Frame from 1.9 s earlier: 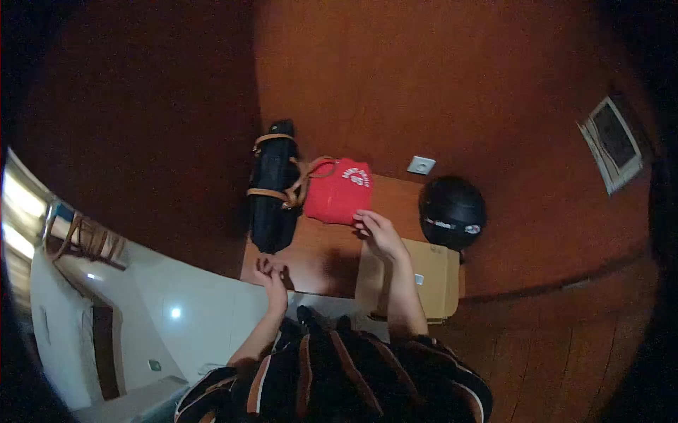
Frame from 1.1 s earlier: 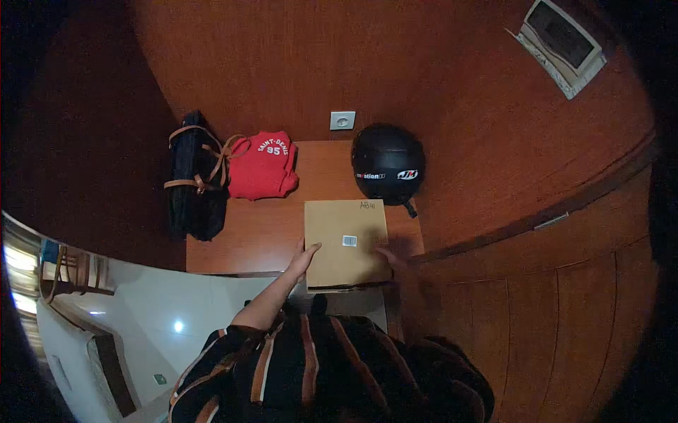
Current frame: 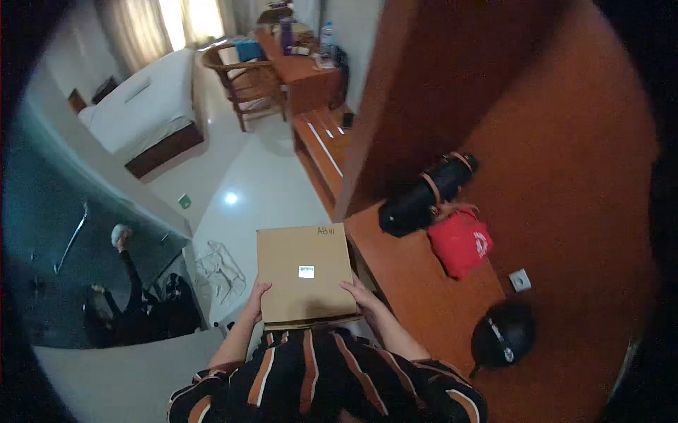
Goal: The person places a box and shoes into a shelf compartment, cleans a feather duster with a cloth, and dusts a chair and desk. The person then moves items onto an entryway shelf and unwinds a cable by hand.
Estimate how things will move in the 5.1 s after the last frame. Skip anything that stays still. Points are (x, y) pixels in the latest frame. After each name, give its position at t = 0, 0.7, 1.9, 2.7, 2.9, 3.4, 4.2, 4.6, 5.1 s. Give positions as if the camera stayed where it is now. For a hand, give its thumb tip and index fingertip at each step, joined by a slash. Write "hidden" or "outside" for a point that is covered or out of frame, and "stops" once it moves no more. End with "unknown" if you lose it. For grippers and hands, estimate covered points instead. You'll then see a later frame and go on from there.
closed cardboard box with barcode label: (306, 274) (222, 109) (238, 9) (285, 15) stops
left hand: (269, 286)/(271, 278) (196, 131)/(205, 131) (225, 21)/(228, 24) (275, 20)/(275, 25) (279, 27)/(275, 31) (281, 30)/(277, 34) (275, 26)/(274, 29) stops
right hand: (340, 284)/(344, 268) (262, 114)/(265, 113) (260, 11)/(264, 13) (308, 21)/(310, 22) (306, 22)/(308, 22) (297, 20)/(299, 17) (293, 30)/(293, 25) stops

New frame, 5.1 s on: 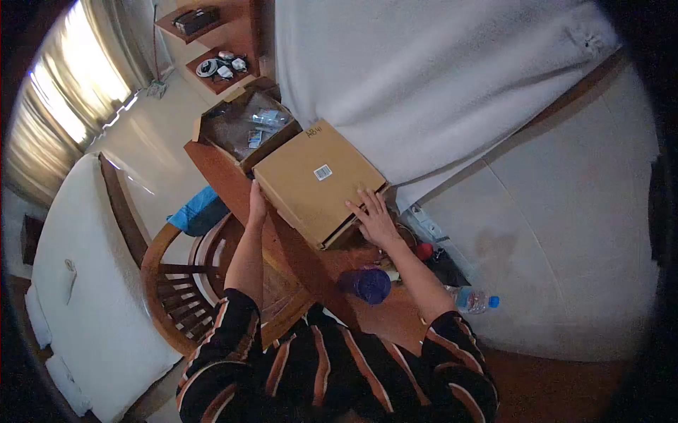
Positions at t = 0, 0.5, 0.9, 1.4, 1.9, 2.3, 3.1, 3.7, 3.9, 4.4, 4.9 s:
closed cardboard box with barcode label: (320, 181) (322, 181) (320, 181) (293, 198) (262, 181) (295, 197) outside outside outside outside outside
left hand: (253, 178)/(268, 174) (270, 148)/(279, 158) (267, 155)/(277, 169) (231, 194)/(250, 197) (184, 205)/(210, 201) (173, 214)/(208, 196) (400, 422)/(409, 401) outside outside unknown
right hand: (363, 220)/(349, 203) (357, 200)/(346, 215) (365, 200)/(339, 204) (338, 204)/(322, 208) (333, 169)/(309, 179) (429, 213)/(372, 190) outside outside outside outside outside

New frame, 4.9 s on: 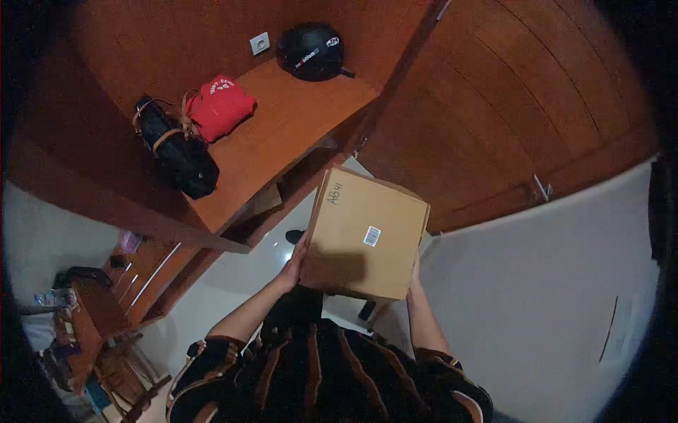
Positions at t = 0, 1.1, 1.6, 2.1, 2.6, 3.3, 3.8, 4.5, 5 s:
closed cardboard box with barcode label: (367, 235) (400, 130) (379, 155) (321, 176) (299, 185) (294, 183) (293, 185) (308, 180) hidden
left hand: (303, 247)/(314, 231) (373, 155)/(363, 147) (360, 180)/(351, 175) (298, 194)/(302, 191) (280, 203)/(285, 199) (272, 196)/(275, 193) (270, 206)/(270, 201) (290, 185)/(288, 188) (293, 188)/(293, 188)
right hand: (415, 245)/(395, 242) (427, 134)/(414, 141) (400, 150)/(390, 160) (344, 168)/(337, 177) (317, 170)/(309, 179) (302, 158)/(298, 164) (290, 156)/(288, 160) (299, 158)/(297, 160) (329, 158)/(327, 160)

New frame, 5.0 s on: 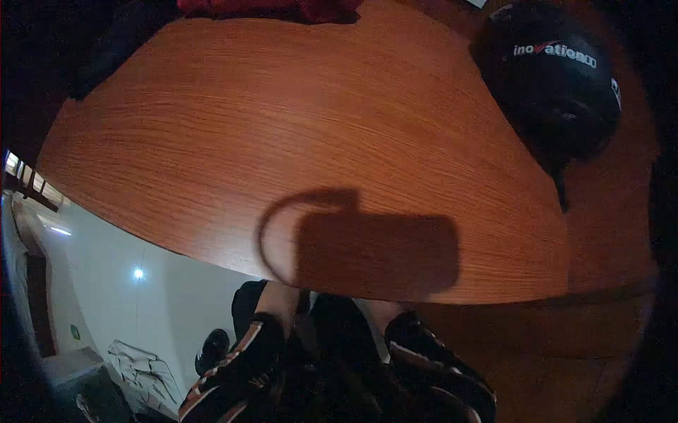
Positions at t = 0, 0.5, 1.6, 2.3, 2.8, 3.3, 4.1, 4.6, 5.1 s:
black sneaker with white stripes: (285, 309) (285, 309) (258, 302) (258, 299) (215, 319) (214, 313) (217, 306) (365, 410) (429, 415)
black sneaker with white stripes: (212, 351) (212, 351) (200, 351) (211, 320) (192, 331) (205, 329) (205, 327) (302, 422) (380, 419)
left hand: (287, 259)/(291, 256) (254, 260)/(257, 259) (208, 347)/(206, 343) (234, 355)/(238, 353) (199, 356)/(197, 349) (217, 341)/(202, 332) (214, 365)/(218, 361) outside outside
right hand: (378, 277)/(374, 274) (336, 237)/(335, 231) (239, 319)/(239, 316) (241, 316)/(248, 307) (218, 356)/(215, 351) (224, 333)/(226, 324) (228, 333)/(236, 325) outside/(348, 419) outside

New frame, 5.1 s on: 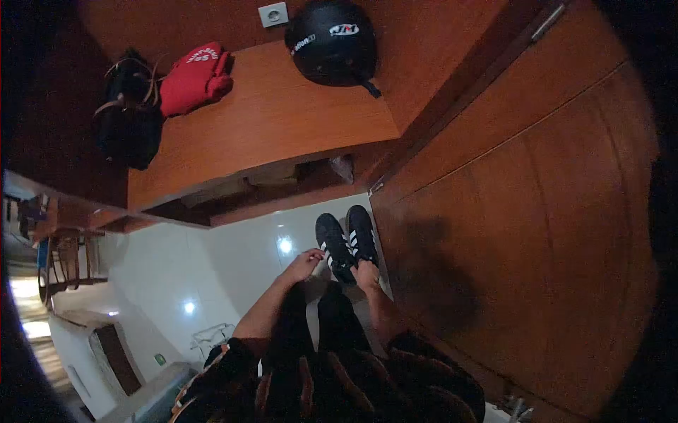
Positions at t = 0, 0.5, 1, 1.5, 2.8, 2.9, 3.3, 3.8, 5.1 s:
black sneaker with white stripes: (361, 236) (352, 237) (353, 232) (353, 230) (343, 231) (343, 231) (343, 231) hidden hidden
left hand: (319, 257)/(323, 254) (332, 251)/(317, 232) (335, 243)/(325, 229) (335, 243)/(329, 230) (266, 386)/(267, 385) (284, 392)/(284, 391) (348, 375)/(341, 376) (335, 385)/(328, 391) (155, 374)/(158, 378)
right hand: (351, 269)/(359, 268) (342, 260)/(349, 260) (344, 251)/(349, 250) (343, 252)/(350, 248) (312, 281)/(317, 278) (304, 275)/(306, 271) (288, 262)/(283, 256) (256, 266)/(241, 258) (99, 284)/(92, 279)

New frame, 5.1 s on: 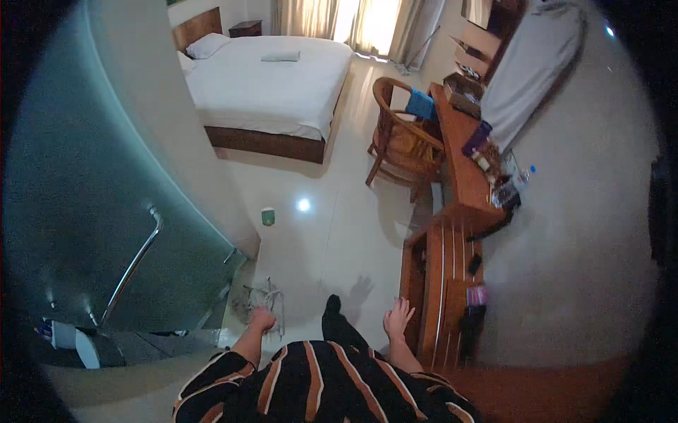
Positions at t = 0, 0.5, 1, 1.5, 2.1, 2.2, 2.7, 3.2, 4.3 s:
green and yellow packaging card: (268, 217) (268, 217) (268, 217) (267, 217) (264, 218) (262, 219) (300, 136) (374, 81) (403, 46)
left hand: (274, 317)/(266, 305) (286, 238)/(277, 234) (279, 207)/(270, 205) (280, 220)/(264, 215) (271, 222)/(264, 217) (267, 223)/(262, 219) (299, 141)/(298, 139) (367, 82)/(370, 86) (402, 47)/(403, 48)
right hand: (391, 313)/(398, 299) (384, 191)/(387, 180) (365, 166)/(367, 158) (365, 190)/(366, 185) (366, 192)/(367, 187) (367, 192)/(369, 188) (334, 146)/(342, 141) (378, 83)/(376, 83) (415, 48)/(413, 48)

